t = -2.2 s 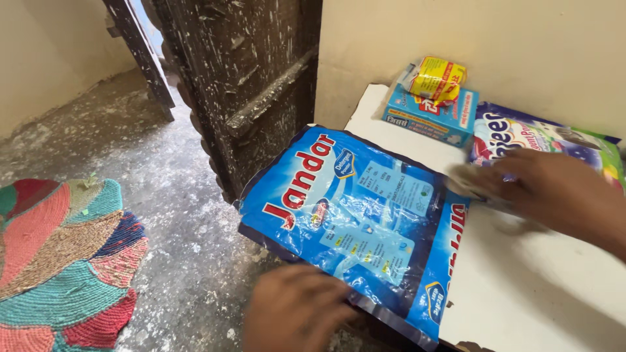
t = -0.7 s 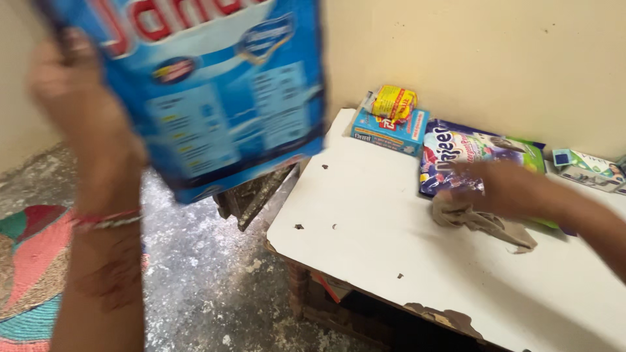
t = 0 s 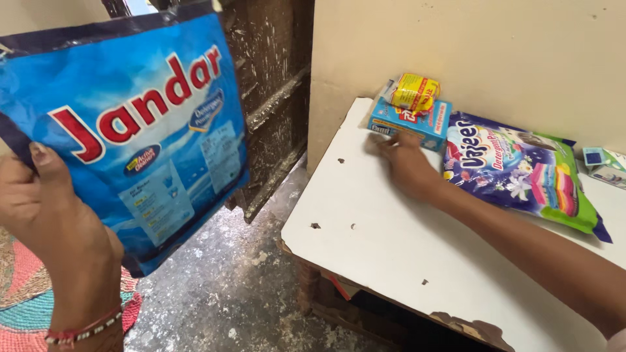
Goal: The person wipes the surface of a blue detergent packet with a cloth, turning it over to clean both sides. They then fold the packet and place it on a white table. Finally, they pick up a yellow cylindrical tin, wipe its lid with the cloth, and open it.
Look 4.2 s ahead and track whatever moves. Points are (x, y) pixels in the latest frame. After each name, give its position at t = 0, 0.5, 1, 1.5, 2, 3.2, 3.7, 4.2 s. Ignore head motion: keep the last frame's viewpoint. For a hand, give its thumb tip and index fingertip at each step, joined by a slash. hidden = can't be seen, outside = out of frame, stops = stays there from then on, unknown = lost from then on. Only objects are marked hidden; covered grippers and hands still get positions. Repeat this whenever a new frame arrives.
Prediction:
blue Jandar detergent packet: (132, 135) (187, 147) (199, 142) (237, 181) (296, 184) (463, 75) (443, 79) (443, 79)
small beige cloth: (378, 145) (338, 155) (376, 187) (617, 211) (625, 240) stops
large dark brown cloth: hidden hidden hidden outside outside outside (618, 274) (349, 200)
left hand: (43, 148)/(62, 129) (84, 159)/(103, 162) (100, 162)/(119, 155) (300, 103)/(304, 103) (438, 74)/(437, 79) (384, 32)/(395, 32) (351, 95)/(333, 77) (297, 182)/(286, 163)
right hand: (390, 158)/(376, 149) (350, 169)/(342, 165) (403, 198)/(392, 189) outside/(625, 190) outside outside (595, 291)/(615, 253) (360, 205)/(354, 168)

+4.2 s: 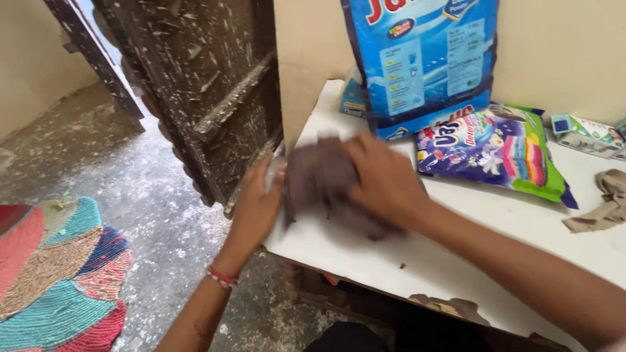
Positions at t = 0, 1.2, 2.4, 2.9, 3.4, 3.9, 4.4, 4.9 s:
large dark brown cloth: (337, 186) (308, 96) (377, 261) (118, 250) (200, 170) (333, 233) (318, 271) outside
left hand: (283, 171)/(271, 150) (301, 182)/(267, 140) (289, 196)/(275, 166) (174, 218)/(191, 195) (218, 190)/(194, 144) (228, 165)/(195, 133) (268, 180)/(249, 147) (350, 150)/(324, 113)
right hand: (350, 190)/(341, 152) (296, 113)/(306, 97) (374, 281)/(372, 239) (140, 240)/(135, 173) (211, 126)/(206, 110) (371, 210)/(342, 166) (283, 263)/(281, 232) outside

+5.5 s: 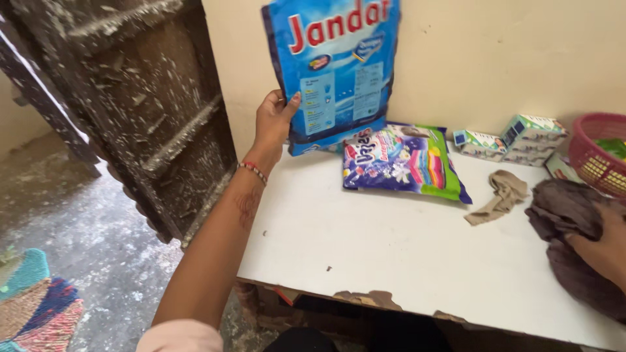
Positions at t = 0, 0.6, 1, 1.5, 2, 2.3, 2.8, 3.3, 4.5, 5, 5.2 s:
blue Jandar detergent packet: (335, 68) (261, 131) (243, 117) (276, 198) (288, 240) (279, 228) (286, 228) (284, 227) (283, 219) stops
large dark brown cloth: (577, 240) (486, 195) (486, 195) hidden hidden hidden hidden hidden hidden hidden hidden
left hand: (299, 95)/(297, 96) (208, 171)/(207, 163) (188, 95)/(188, 86) (213, 230)/(224, 219) (248, 322)/(265, 297) (254, 298)/(248, 296) (247, 291)/(236, 299) (254, 300)/(259, 274) (234, 252)/(222, 258) (230, 252)/(223, 263) (231, 249)/(219, 269)
right hand: (565, 231)/(585, 203) (355, 153)/(365, 107) (322, 65)/(318, 60) (380, 198)/(373, 195) (382, 269)/(366, 260) (367, 255)/(368, 256) (362, 257)/(369, 253) (372, 277)/(351, 261) (364, 234)/(363, 237) (361, 233)/(362, 237) (360, 232)/(364, 231)

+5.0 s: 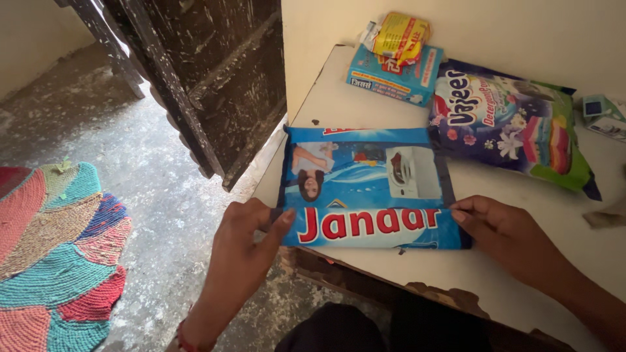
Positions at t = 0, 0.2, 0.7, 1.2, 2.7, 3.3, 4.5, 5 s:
blue Jandar detergent packet: (370, 188) (370, 187) (364, 187) (364, 184) (374, 189) (368, 187) (367, 181) (403, 173)
left hand: (292, 218)/(282, 228) (292, 214)/(275, 233) (295, 234)/(304, 215) (291, 253)/(298, 213) (304, 193)/(279, 193) (292, 188)/(279, 188) (297, 224)/(305, 198) (336, 157)/(324, 135)
right hand: (454, 216)/(448, 218) (453, 214)/(453, 211) (450, 222)/(454, 213) (451, 254)/(441, 214) (458, 192)/(450, 202) (453, 182)/(442, 193) (458, 214)/(437, 180) (509, 140)/(489, 141)

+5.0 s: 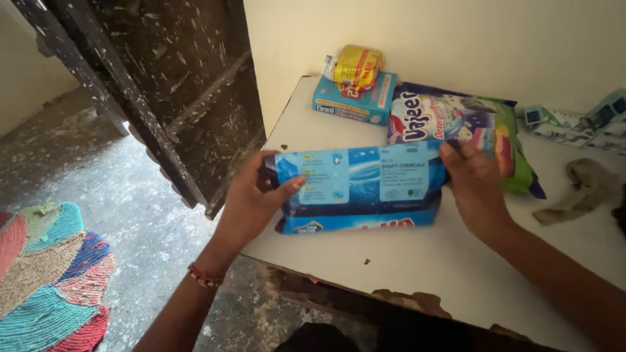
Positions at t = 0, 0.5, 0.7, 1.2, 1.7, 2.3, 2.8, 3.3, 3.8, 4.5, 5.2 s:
blue Jandar detergent packet: (358, 188) (362, 183) (370, 181) (382, 196) (479, 97) (480, 101) (483, 98) (476, 97) (468, 95) (478, 89) (490, 97)
large dark brown cloth: (620, 210) (620, 210) (620, 210) (620, 210) (620, 210) (620, 210) (620, 210) (620, 210) (620, 210) (620, 210) outside
left hand: (294, 177)/(283, 159) (290, 164)/(288, 157) (299, 172)/(291, 155) (308, 171)/(304, 167) (407, 74)/(393, 86) (469, 82)/(445, 67) (490, 121)/(476, 81) (444, 73)/(431, 56) (434, 108)/(424, 72) (436, 107)/(422, 71) (442, 207)/(454, 163)
right hand: (447, 152)/(434, 154) (438, 177)/(435, 166) (449, 172)/(442, 172) (468, 164)/(444, 177) (557, 79)/(538, 97) (526, 95)/(520, 113) (526, 90)/(517, 113) (533, 86)/(519, 112) (517, 93)/(513, 113) (545, 88)/(543, 110) outside

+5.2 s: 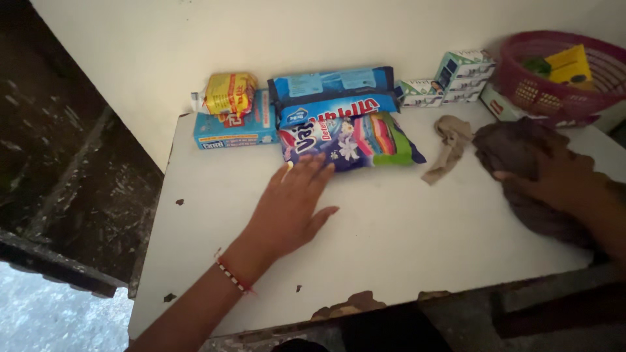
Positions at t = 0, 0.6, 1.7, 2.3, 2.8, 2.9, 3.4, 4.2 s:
large dark brown cloth: (538, 176) (517, 247) outside (604, 193) stops
left hand: (333, 209)/(327, 165) (355, 211)/(357, 168) (478, 163)/(473, 136) outside unknown
right hand: (505, 180)/(532, 149) (468, 237)/(499, 211) (599, 186)/outside outside unknown

